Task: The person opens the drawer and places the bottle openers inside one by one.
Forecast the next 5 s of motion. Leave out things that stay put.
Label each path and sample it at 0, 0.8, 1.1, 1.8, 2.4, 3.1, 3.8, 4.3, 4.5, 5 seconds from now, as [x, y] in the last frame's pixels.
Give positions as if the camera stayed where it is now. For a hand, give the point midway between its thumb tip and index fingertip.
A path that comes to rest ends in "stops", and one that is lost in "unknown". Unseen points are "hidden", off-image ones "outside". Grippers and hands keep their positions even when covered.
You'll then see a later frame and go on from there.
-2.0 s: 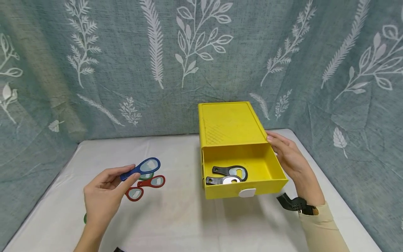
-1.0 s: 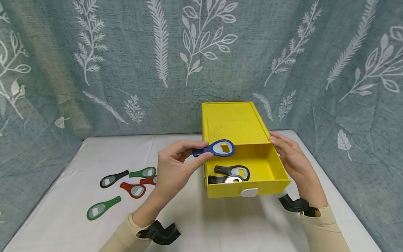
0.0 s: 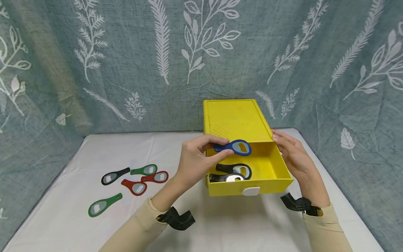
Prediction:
blue bottle opener: [234, 148] [240, 151] [239, 151] [234, 155] [237, 162] stops
left hand: [220, 149] [225, 151] [225, 150] [226, 150] [224, 150] [222, 168] [242, 190] [239, 190] stops

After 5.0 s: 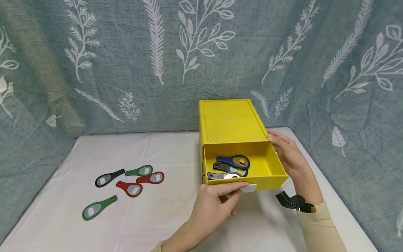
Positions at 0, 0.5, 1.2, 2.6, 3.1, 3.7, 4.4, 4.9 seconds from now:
yellow top drawer: [244, 169] [242, 162] [239, 156] [236, 152] stops
left hand: [236, 187] [234, 176] [230, 162] [221, 154] [219, 162] [219, 163] [221, 165] [221, 166]

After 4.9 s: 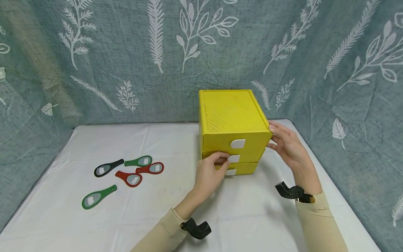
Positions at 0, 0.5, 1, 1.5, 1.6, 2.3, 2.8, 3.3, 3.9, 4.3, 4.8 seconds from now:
yellow middle drawer: [233, 158] [233, 158] [233, 158] [234, 159] [234, 160] [236, 165] [237, 170] stops
left hand: [221, 158] [221, 157] [221, 158] [222, 160] [223, 161] [226, 174] [227, 185] [219, 197] [132, 173] [109, 175] [112, 172]

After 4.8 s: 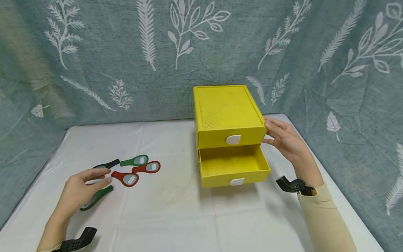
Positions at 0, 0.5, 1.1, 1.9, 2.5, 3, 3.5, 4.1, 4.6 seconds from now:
red bottle opener: [125, 178] [125, 178] [126, 178] [128, 180] [129, 180] [130, 178] [128, 178] [126, 174] [130, 166]
left hand: [107, 173] [106, 172] [110, 174] [113, 177] [114, 178] [114, 176] [115, 178] [111, 175] [113, 167]

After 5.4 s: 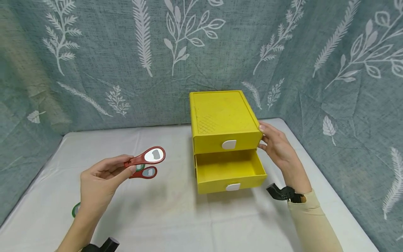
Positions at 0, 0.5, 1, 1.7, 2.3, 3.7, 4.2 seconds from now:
red bottle opener: [147, 157] [183, 158] [204, 163] [216, 180] stops
left hand: [127, 162] [163, 160] [185, 164] [189, 161] [144, 168] [124, 172] [126, 172]

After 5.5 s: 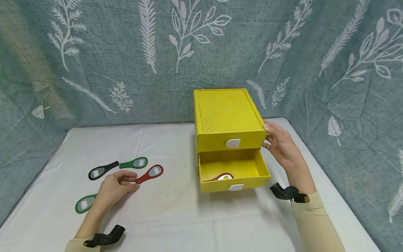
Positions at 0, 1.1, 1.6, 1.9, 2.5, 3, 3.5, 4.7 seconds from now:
red bottle opener: [150, 174] [150, 171] [148, 170] [153, 163] [178, 166] [204, 166] [217, 163] [225, 168]
left hand: [134, 178] [134, 173] [132, 170] [134, 166] [155, 169] [182, 167] [197, 165] [141, 155]

